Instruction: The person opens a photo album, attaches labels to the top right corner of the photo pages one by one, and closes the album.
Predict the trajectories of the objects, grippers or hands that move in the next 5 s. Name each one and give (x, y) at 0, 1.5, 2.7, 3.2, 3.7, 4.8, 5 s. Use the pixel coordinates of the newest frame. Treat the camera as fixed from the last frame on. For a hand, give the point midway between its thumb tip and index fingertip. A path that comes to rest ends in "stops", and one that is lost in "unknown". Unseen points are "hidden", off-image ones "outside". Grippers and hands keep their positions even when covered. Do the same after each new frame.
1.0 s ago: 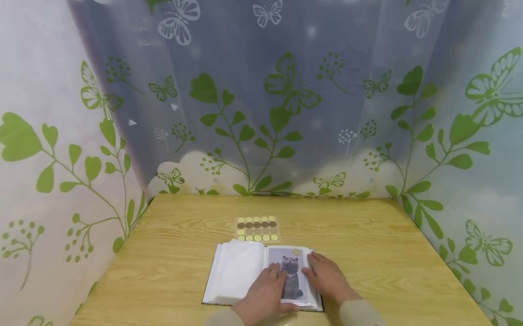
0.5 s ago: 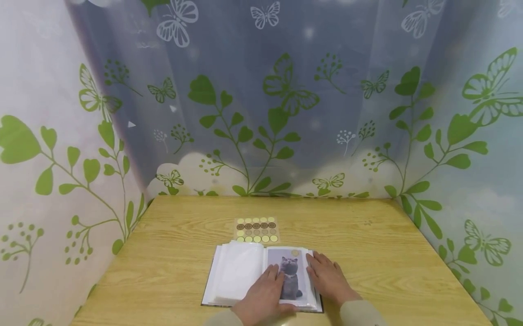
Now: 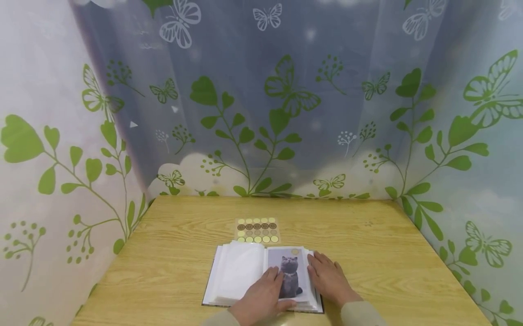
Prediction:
left hand: (288, 282) (283, 281) (261, 272) (243, 271) (230, 276) (228, 284) (227, 286)

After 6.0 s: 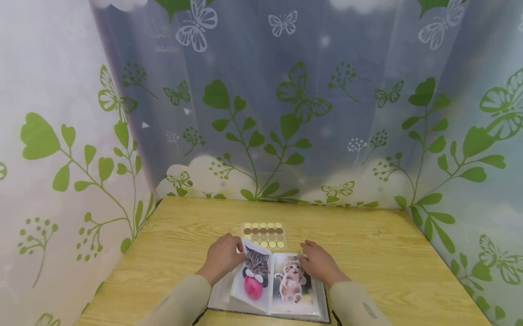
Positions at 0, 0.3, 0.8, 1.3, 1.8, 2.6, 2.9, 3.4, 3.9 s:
sheet of round stickers: (264, 235) (264, 235) (264, 235) (264, 235) (266, 234) (268, 228) stops
left hand: (244, 251) (242, 250) (248, 237) (247, 242) (248, 240) (259, 236) stops

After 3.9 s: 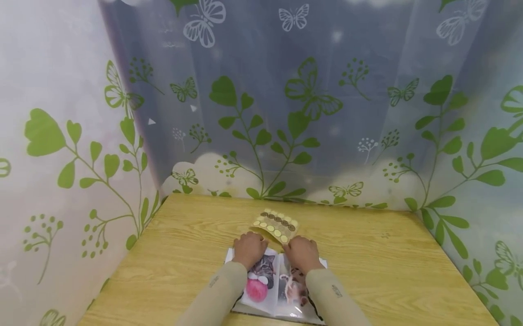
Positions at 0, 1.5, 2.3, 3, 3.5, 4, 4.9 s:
sheet of round stickers: (275, 225) (285, 237) (283, 238) (284, 238) (283, 236) (281, 230) (275, 223)
left hand: (266, 238) (261, 227) (265, 229) (262, 238) (264, 238) (269, 234) (271, 230)
right hand: (286, 244) (295, 245) (296, 243) (303, 243) (299, 241) (292, 233) (281, 232)

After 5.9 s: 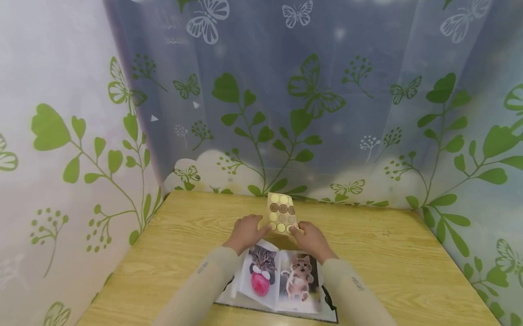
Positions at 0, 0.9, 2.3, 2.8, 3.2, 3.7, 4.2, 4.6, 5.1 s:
sheet of round stickers: (282, 215) (283, 217) (272, 232) (273, 233) (270, 237) (276, 237) stops
left hand: (267, 218) (276, 221) (270, 236) (271, 239) (272, 237) (270, 237) (271, 242) (271, 240) (263, 237)
right hand: (291, 224) (291, 227) (275, 236) (273, 237) (271, 239) (277, 237) (272, 242) (276, 240) (285, 235)

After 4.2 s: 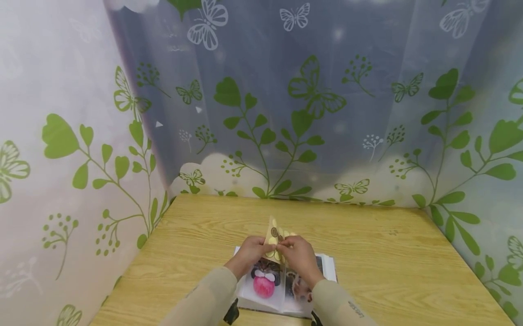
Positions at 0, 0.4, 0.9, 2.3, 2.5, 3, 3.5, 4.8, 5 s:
sheet of round stickers: (276, 237) (277, 237) (279, 237) (254, 226) stops
small round sticker: hidden (282, 242) (290, 239) (299, 243) (300, 243) (298, 243) (297, 242) (287, 251) (286, 252)
left hand: (275, 243) (275, 242) (267, 238) (240, 221) (239, 221) (262, 230) (268, 259) (268, 280) (268, 280)
right hand: (277, 243) (280, 241) (289, 236) (299, 238) (299, 239) (297, 239) (296, 238) (288, 247) (287, 248)

